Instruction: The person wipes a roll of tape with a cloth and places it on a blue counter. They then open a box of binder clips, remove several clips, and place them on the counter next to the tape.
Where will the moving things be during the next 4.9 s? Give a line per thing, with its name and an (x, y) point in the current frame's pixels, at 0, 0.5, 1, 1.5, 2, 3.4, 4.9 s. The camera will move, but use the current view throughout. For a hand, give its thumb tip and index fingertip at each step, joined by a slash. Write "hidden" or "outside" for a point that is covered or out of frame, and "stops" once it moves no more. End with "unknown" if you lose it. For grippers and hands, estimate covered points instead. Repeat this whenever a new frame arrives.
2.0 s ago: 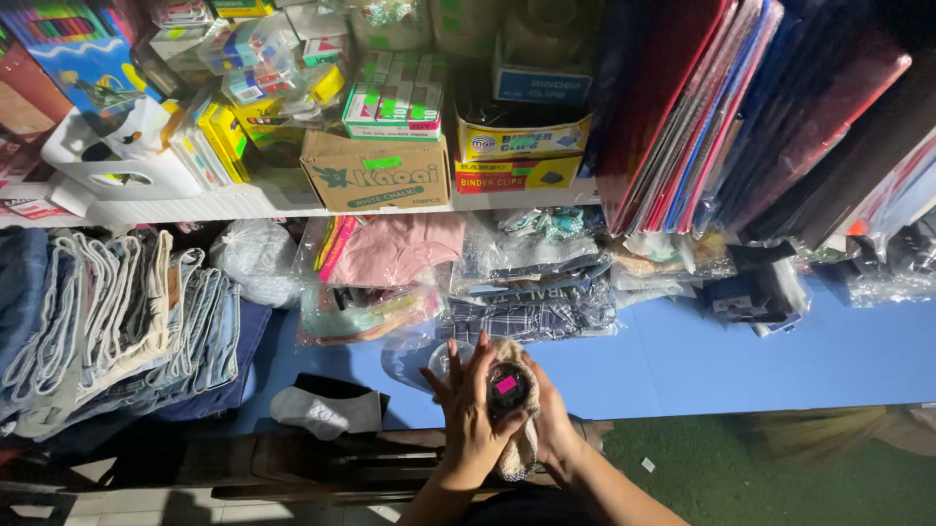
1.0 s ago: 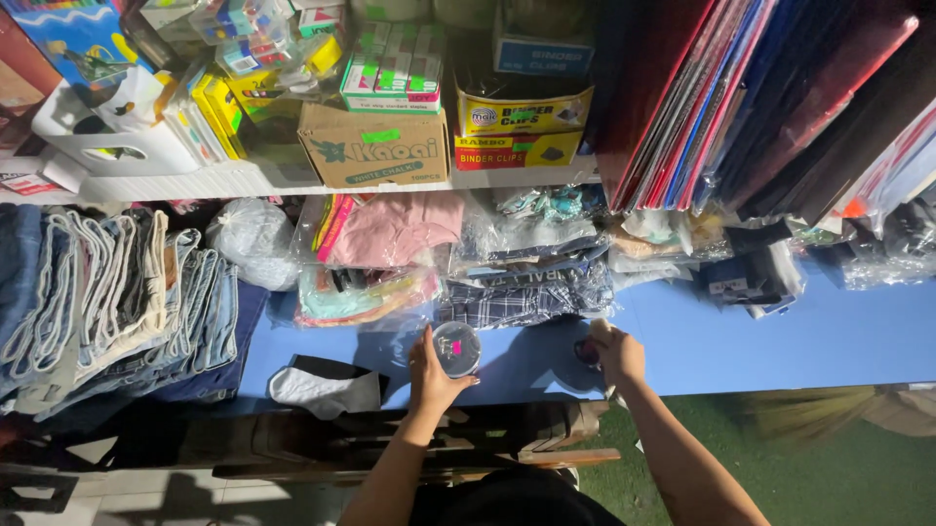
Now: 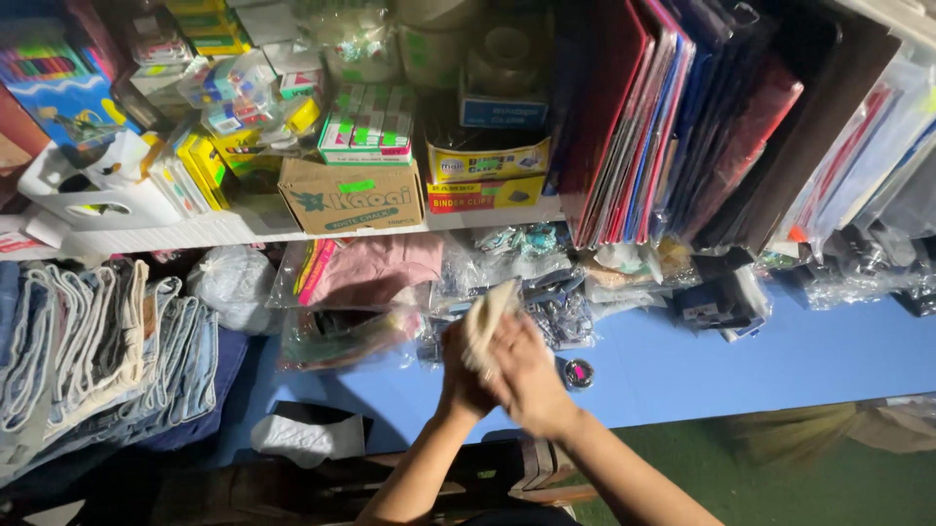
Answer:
beige knitted cloth: (490, 324) (469, 349) (574, 368) (545, 383) (528, 437) (595, 446) (663, 386)
clear round plastic tub: (475, 358) (496, 320) (511, 372) (492, 360) (516, 369) (549, 384) hidden
left hand: (512, 352)/(491, 313) (472, 337)/(453, 308) (510, 438)/(491, 321) (505, 414)/(464, 317) (528, 425)/(474, 324) (547, 419)/(523, 356) (534, 79)/outside
right hand: (488, 379)/(480, 333) (476, 407)/(473, 363) (533, 363)/(539, 323) (550, 323)/(530, 318) (541, 333)/(520, 318) (587, 406)/(588, 364) (707, 377)/(664, 362)

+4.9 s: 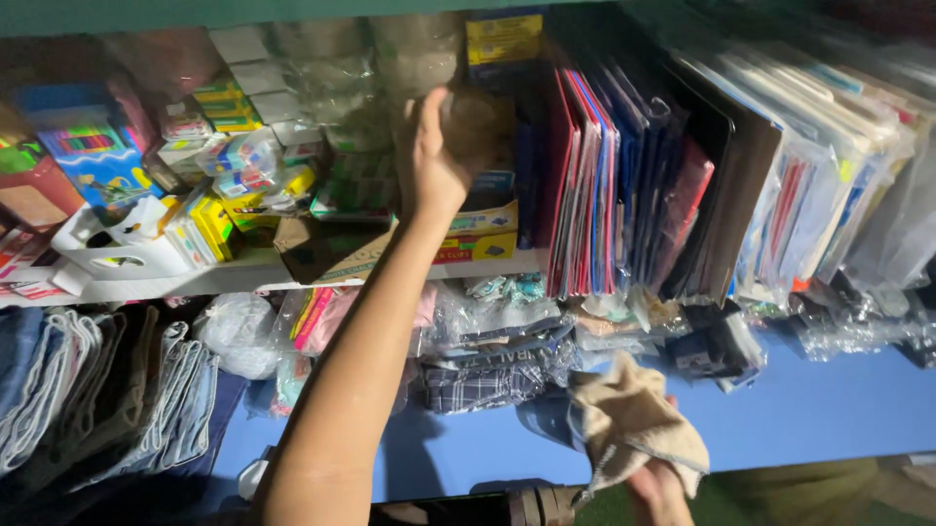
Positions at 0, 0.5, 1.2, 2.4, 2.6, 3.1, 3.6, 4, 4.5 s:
beige knitted cloth: (632, 424) (512, 412) (533, 376) (549, 419) (595, 466) (628, 499) (584, 440) (543, 410) (474, 329)
roll of clear tape: (474, 129) (494, 365) (492, 343) (530, 404) (535, 425) (557, 419) stops
small blue binder clips box: (491, 181) (491, 181) (491, 181) (491, 181) (491, 181) (491, 181) (468, 160) (431, 136) (421, 375)
left hand: (491, 147)/(436, 87) (503, 389)/(472, 341) (503, 364)/(478, 322) (526, 427)/(523, 373) (543, 445)/(533, 392) (576, 415)/(575, 388) (460, 189)/(441, 124) (438, 170)/(406, 110) (463, 368)/(427, 310)
right hand: (671, 414)/(634, 400) (534, 354)/(511, 334) (527, 322)/(511, 315) (548, 393)/(563, 394) (587, 423)/(590, 420) (607, 470)/(617, 446) (590, 415)/(584, 402) (545, 407)/(547, 382) (451, 376)/(444, 353)

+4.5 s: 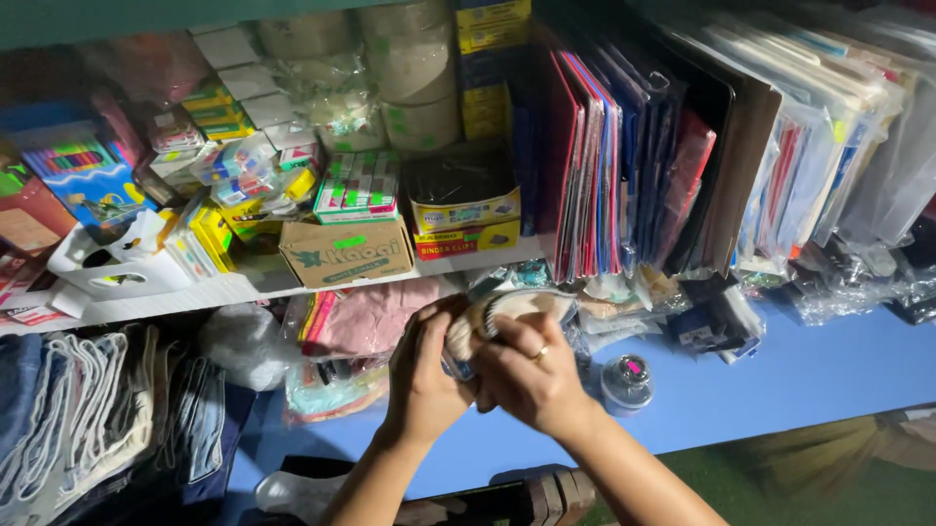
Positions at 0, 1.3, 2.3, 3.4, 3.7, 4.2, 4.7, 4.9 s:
beige knitted cloth: (505, 319) (537, 401) (592, 465) (572, 405) (552, 376) (556, 382) (527, 473) (511, 479)
small blue binder clips box: (459, 365) (523, 346) (522, 398) (570, 404) (588, 406) stops
blue and yellow paper fastener box: (524, 164) (524, 164) (524, 164) (524, 164) (549, 173) (550, 152) (551, 296) (550, 335)
left hand: (495, 358)/(459, 302) (539, 382)/(502, 310) (529, 421)/(508, 382) (542, 152)/(517, 82) (552, 130)/(544, 62) (543, 106)/(537, 10) (550, 344)/(563, 253) (545, 375)/(526, 281)
right hand: (484, 366)/(478, 343) (531, 362)/(523, 346) (564, 419)/(561, 394) (558, 384)/(558, 332) (525, 333)/(550, 274) (545, 329)/(557, 283) (499, 400)/(492, 362) (508, 401)/(504, 372)

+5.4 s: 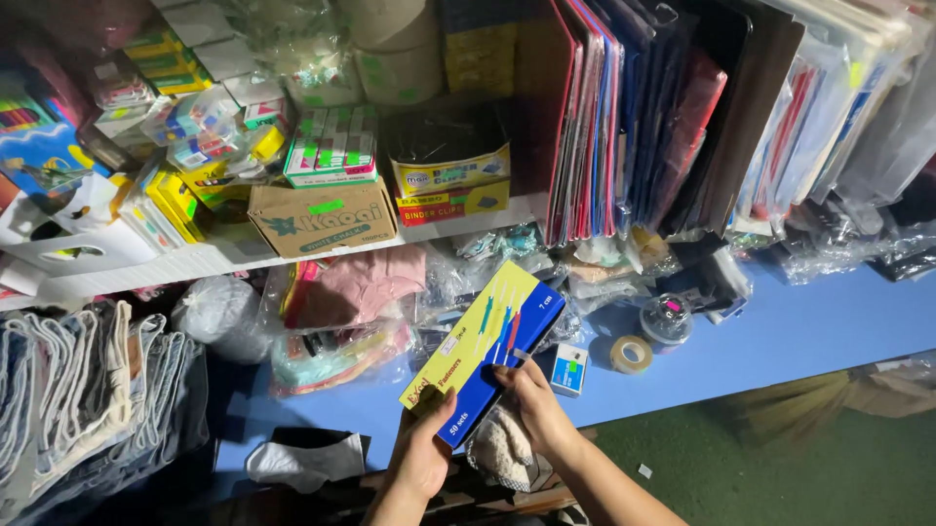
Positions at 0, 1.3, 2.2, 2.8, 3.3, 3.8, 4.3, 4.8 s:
beige knitted cloth: (505, 449) (478, 369) (537, 389) (505, 365) (536, 364) (577, 350) (629, 340) (672, 352)
blue and yellow paper fastener box: (484, 354) (502, 337) (500, 353) (464, 345) (499, 411) (513, 400) (558, 395) (590, 405)
left hand: (448, 400)/(460, 384) (428, 416)/(450, 389) (454, 388)/(479, 380) (435, 394)/(438, 373) (462, 383)/(465, 380) (479, 374)/(477, 367) (534, 368)/(532, 356) (572, 373)/(572, 356)
right hand: (515, 370)/(498, 356) (455, 420)/(444, 383) (534, 342)/(503, 361) (503, 359)/(507, 325) (532, 391)/(519, 377) (567, 357)/(565, 335) (620, 346)/(622, 331) (664, 362)/(669, 338)

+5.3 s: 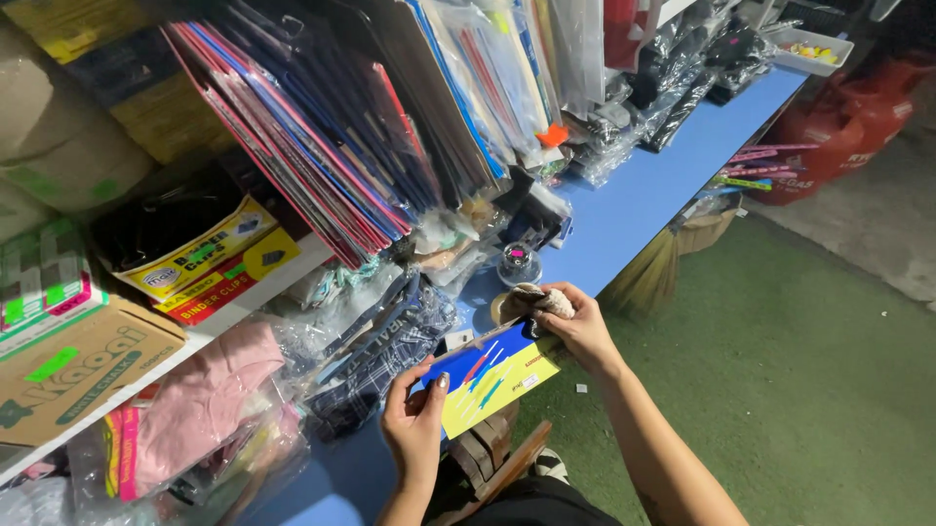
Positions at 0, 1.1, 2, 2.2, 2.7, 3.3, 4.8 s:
beige knitted cloth: (544, 305) (532, 318) (454, 345) (431, 391) (456, 341) (513, 303) (525, 310)
blue and yellow paper fastener box: (490, 377) (497, 401) (432, 360) (393, 364) (432, 411) (459, 370) (500, 337)
left hand: (440, 379)/(427, 368) (444, 403)/(443, 395) (411, 381)/(410, 373) (379, 387)/(381, 383) (412, 410)/(407, 407) (440, 365)/(437, 357) (466, 338)/(445, 318)
right hand: (535, 316)/(537, 295) (531, 330)/(524, 307) (455, 365)/(453, 325) (429, 408)/(424, 368) (471, 369)/(453, 356) (522, 323)/(514, 317) (515, 323)/(516, 300)

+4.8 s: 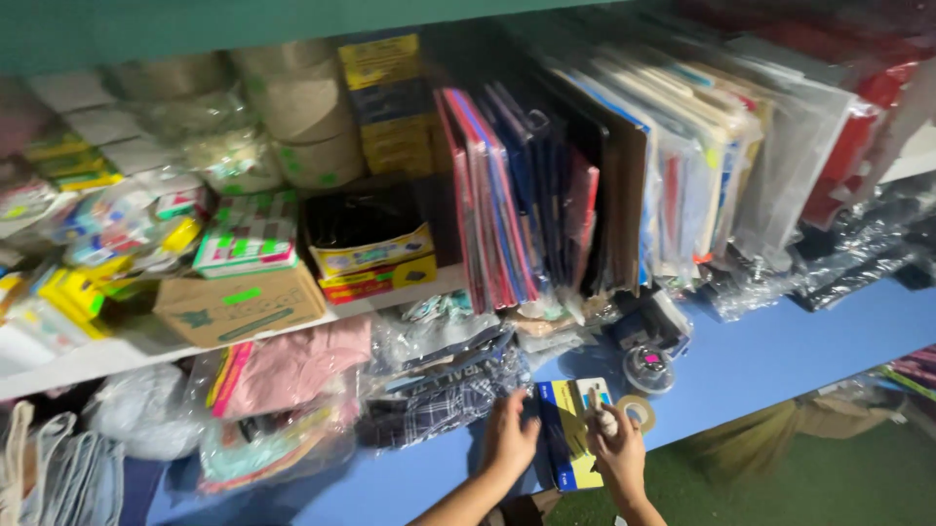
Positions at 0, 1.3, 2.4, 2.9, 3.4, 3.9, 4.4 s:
beige knitted cloth: (604, 421) (442, 385) (513, 366) (459, 345) (485, 431) (501, 439) (483, 398)
blue and yellow paper fastener box: (567, 434) (551, 457) stops
open yellow box of binder clips: (367, 231) (414, 325) (407, 398) (473, 426) (424, 405) (440, 397) (408, 400)
left hand: (536, 421)/(523, 392) (396, 396)/(390, 392) (416, 468)/(339, 389) (452, 515)/(393, 417) (429, 467)/(348, 431) (392, 459)/(329, 412) (385, 409)/(376, 406)
right hand: (589, 429)/(599, 406) (500, 338)/(425, 322) (482, 417)/(497, 363) (516, 395)/(493, 381) (471, 396)/(437, 392) (487, 395)/(444, 406) (469, 412)/(461, 396)

